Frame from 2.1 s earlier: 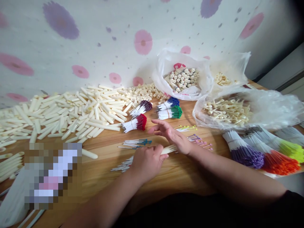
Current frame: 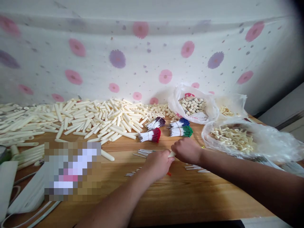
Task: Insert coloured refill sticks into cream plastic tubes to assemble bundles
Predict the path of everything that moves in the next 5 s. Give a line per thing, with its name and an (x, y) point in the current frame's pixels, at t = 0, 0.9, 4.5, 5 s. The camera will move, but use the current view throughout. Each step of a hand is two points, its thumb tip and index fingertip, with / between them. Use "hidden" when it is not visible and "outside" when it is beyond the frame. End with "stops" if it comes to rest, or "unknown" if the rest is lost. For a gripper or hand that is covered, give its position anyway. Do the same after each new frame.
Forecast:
right hand: (175, 153)/(178, 152) (176, 151)/(177, 151) (156, 124)/(156, 124) (156, 124)/(156, 125)

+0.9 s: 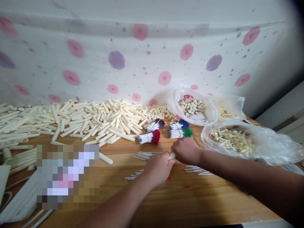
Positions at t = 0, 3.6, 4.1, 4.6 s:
right hand: (176, 153)/(177, 153) (155, 125)/(155, 126) (156, 126)/(155, 127) (163, 127)/(159, 129)

